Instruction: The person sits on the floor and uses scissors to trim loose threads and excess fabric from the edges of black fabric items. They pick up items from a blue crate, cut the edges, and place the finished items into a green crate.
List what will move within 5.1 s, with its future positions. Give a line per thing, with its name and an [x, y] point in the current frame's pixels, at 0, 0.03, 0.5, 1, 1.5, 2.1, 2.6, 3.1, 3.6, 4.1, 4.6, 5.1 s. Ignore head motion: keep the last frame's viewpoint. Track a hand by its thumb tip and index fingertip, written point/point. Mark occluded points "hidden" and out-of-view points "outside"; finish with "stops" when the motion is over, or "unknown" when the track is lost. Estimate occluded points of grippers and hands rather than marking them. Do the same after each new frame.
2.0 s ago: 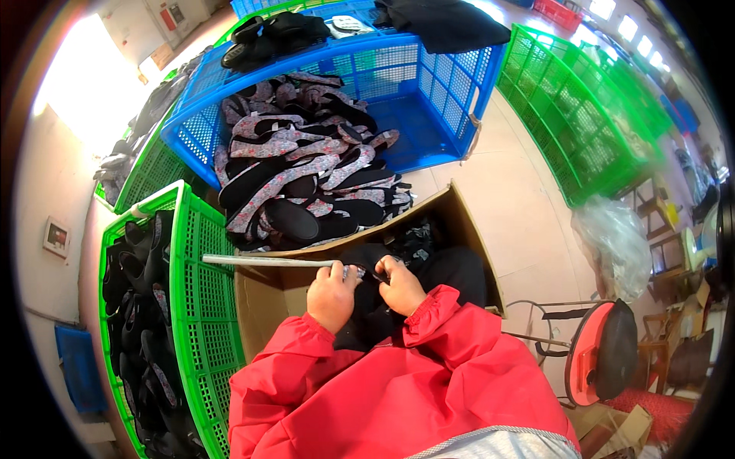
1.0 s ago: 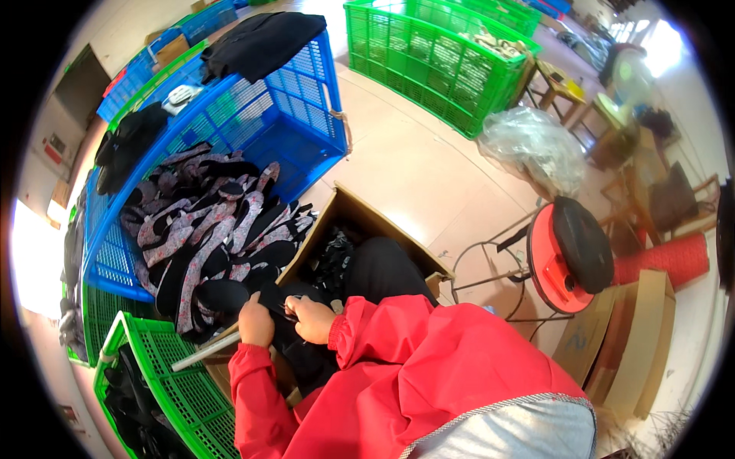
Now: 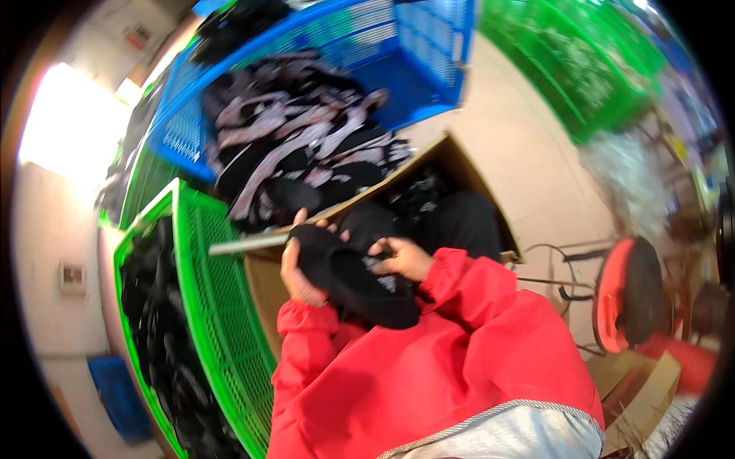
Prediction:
black fabric shoe: [354, 279] [351, 276] [351, 265] [364, 257] [373, 282] [379, 305] [380, 304] [385, 305] [374, 248] [381, 230] [380, 227] [390, 226]
small scissors: [382, 252] [383, 246] [390, 251] [420, 223] [422, 227] [380, 247] [378, 247] [378, 253] hidden hidden hidden [411, 220]
left hand: [291, 237]/[304, 211] [291, 238]/[301, 213] [295, 233]/[301, 230] [296, 231]/[296, 235] [322, 268]/[326, 265] [376, 305]/[386, 289] [374, 307]/[389, 289] [385, 303]/[399, 291] [383, 301]/[394, 297] [407, 303]/[399, 288] [410, 305]/[394, 296] [402, 287]/[397, 273]
right hand: [373, 266]/[370, 253] [372, 266]/[369, 255] [384, 258]/[372, 242] [398, 225]/[399, 220] [398, 239]/[393, 239] [365, 262]/[361, 264] [364, 263]/[360, 265] [366, 270]/[361, 273] [391, 232]/[367, 250] [408, 222]/[379, 226] [399, 229]/[383, 219] [410, 215]/[392, 210]

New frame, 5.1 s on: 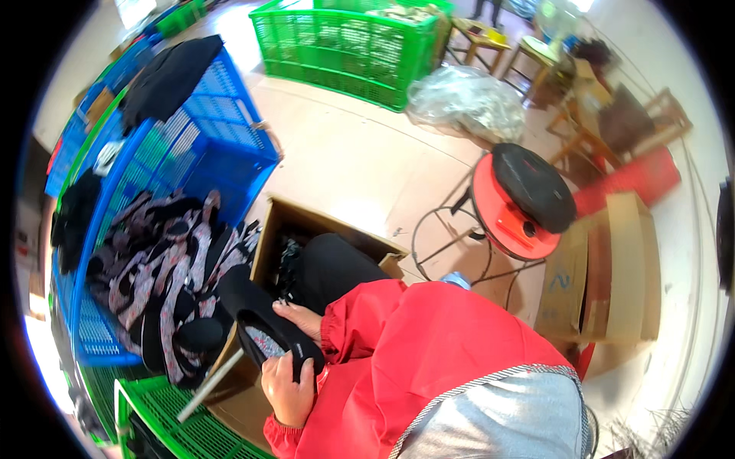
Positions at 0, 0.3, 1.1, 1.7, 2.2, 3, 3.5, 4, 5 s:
black fabric shoe: [266, 324] [277, 324] [268, 351] [267, 365] [273, 371] [280, 369] [289, 365] [219, 383] [221, 393]
small scissors: [283, 304] [288, 287] [289, 285] [288, 300] [282, 302] hidden hidden hidden [276, 349]
left hand: [308, 363]/[295, 357] [299, 364]/[289, 357] [277, 388]/[267, 396] [292, 369]/[279, 362] [283, 344]/[284, 330] [302, 351]/[301, 348] [282, 395]/[271, 372] [229, 396]/[235, 374] [223, 403]/[227, 383]
right hand: [276, 302]/[265, 305] [278, 286]/[268, 295] [278, 296]/[274, 299] [278, 310]/[273, 313] [276, 309]/[275, 315] [285, 307]/[283, 309] [279, 289]/[271, 291] [269, 315]/[260, 314] [274, 357]/[270, 362]

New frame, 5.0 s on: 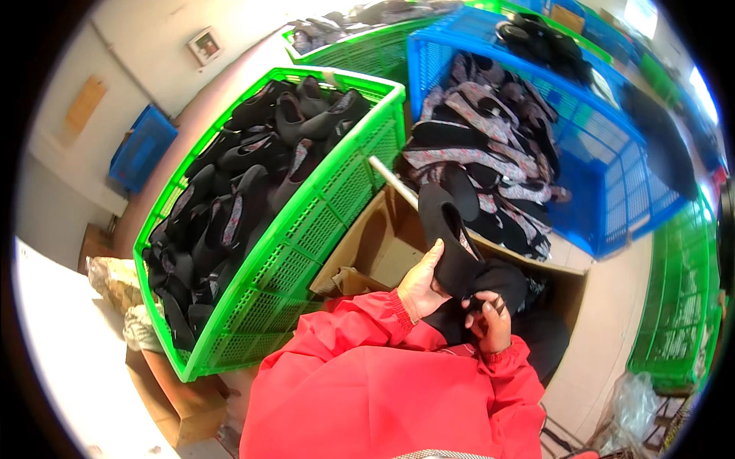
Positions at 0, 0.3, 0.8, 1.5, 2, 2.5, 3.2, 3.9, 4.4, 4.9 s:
black fabric shoe: [448, 239] [395, 210] [194, 168] [147, 296] [169, 301] hidden hidden hidden hidden hidden
small scissors: [496, 306] [488, 303] [488, 298] [476, 298] [475, 300] [462, 308] hidden hidden [454, 278] [469, 281]
left hand: [439, 241]/[458, 247] [377, 216]/[391, 213] [190, 188]/[194, 179] [146, 316]/[147, 307] [168, 319]/[174, 325] [194, 300]/[191, 298] [243, 219]/[239, 207] [441, 305]/[445, 285] [443, 300]/[447, 288] [449, 308]/[453, 292]
right hand: [487, 303]/[481, 297] [476, 300]/[472, 295] [476, 298]/[472, 293] [464, 300]/[460, 296] [465, 300]/[461, 295] [464, 303]/[458, 299] [447, 300]/[441, 296] [481, 280]/[480, 272] [450, 282]/[453, 272] [455, 290]/[456, 272]

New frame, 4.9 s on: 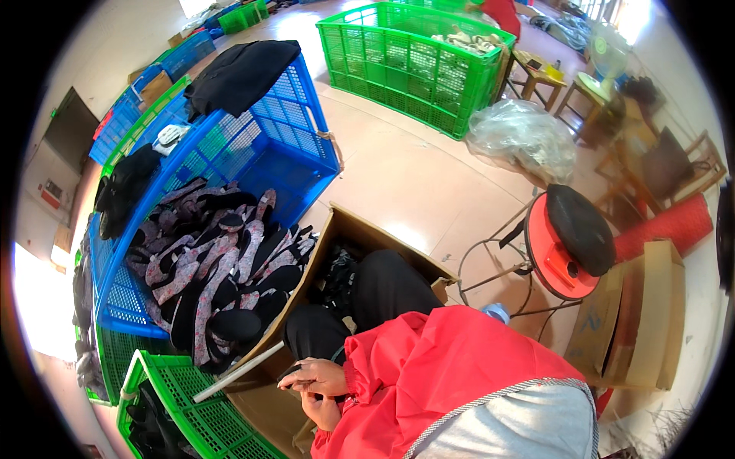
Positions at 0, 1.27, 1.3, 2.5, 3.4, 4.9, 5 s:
small scissors: [293, 373] [306, 338] [305, 338] [312, 336] [311, 338] [352, 277] [379, 251]
thin green fabric strip: hidden [324, 388] [323, 388] [312, 396] [317, 384] [313, 357] [330, 325]
left hand: [327, 381]/[313, 373] [329, 384]/[327, 379] [329, 386]/[326, 381] [301, 408]/[300, 408] [317, 400]/[313, 391] [295, 394]/[285, 388] [296, 387]/[285, 381]
right hand: [299, 388]/[283, 384] [296, 351]/[285, 351] [296, 351]/[285, 351] [302, 348]/[291, 349] [305, 350]/[293, 349] [341, 284]/[329, 284] [367, 251]/[356, 247]

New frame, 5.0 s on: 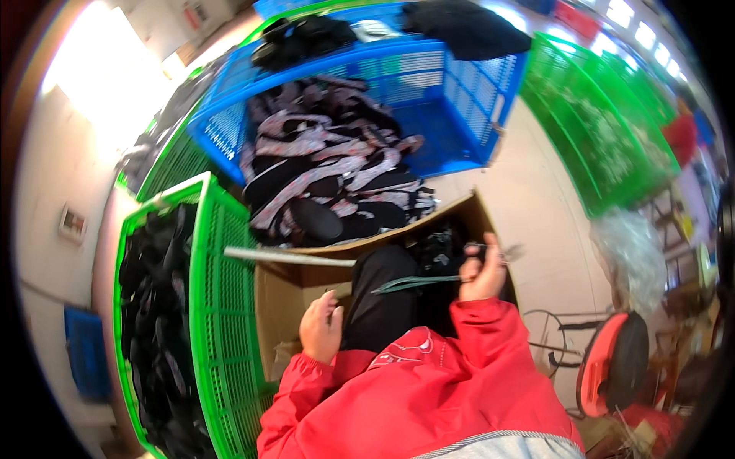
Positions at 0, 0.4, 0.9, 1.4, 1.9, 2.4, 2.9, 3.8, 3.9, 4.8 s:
small scissors: [501, 255] [495, 253] [481, 254] [475, 252] [470, 249] [467, 251] [465, 251] [461, 249] [461, 248] [457, 256]
inside-out floral shoe: [301, 184] [301, 184] [301, 184] [297, 191] [319, 203] [405, 201] stops
bunch of black-soled floral shoes: hidden hidden hidden [244, 157] [244, 157] [249, 168] [262, 177] [307, 204] [306, 206] [316, 196]
left hand: [338, 310]/[333, 297] [354, 308]/[355, 301] [300, 242]/[282, 213] [282, 210]/[262, 195] [314, 229]/[302, 215] [273, 199]/[250, 189] [275, 202]/[256, 198] [323, 209]/[323, 203] [317, 210]/[317, 205] [344, 237]/[343, 217]
right hand: [493, 247]/[485, 237] [489, 247]/[484, 235] [472, 249]/[467, 239] [469, 249]/[464, 240] [461, 247]/[455, 239] [459, 248]/[453, 242] [457, 250]/[452, 244] [452, 247]/[448, 240] [451, 247]/[446, 241] [447, 255]/[438, 249]

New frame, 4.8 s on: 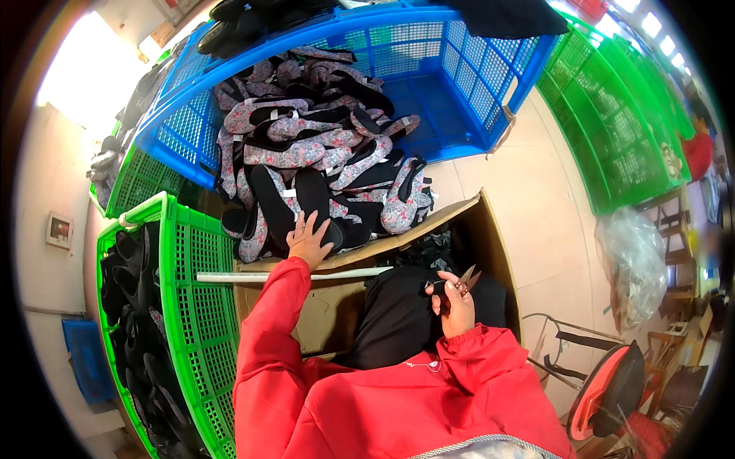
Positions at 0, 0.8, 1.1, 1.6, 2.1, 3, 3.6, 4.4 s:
small scissors: [462, 283] [461, 281] [456, 283] [436, 313] [437, 325] [435, 324] [441, 335] [425, 345]
inside-out floral shoe: [403, 197] [397, 201] [369, 228] [357, 345] [383, 338] [387, 340] [398, 340] [400, 346]
left hand: [330, 246]/[328, 223] [387, 217]/[380, 212] [340, 265]/[343, 247] [320, 394]/[313, 360] [396, 368]/[397, 350] [409, 326]/[407, 326] [413, 322]/[411, 324] [420, 324]/[419, 326]
right hand: [450, 282]/[439, 274] [450, 280]/[436, 274] [441, 285]/[431, 275] [421, 324]/[418, 312] [420, 336]/[416, 320] [419, 333]/[417, 318] [449, 341]/[440, 336] [425, 344]/[429, 349]

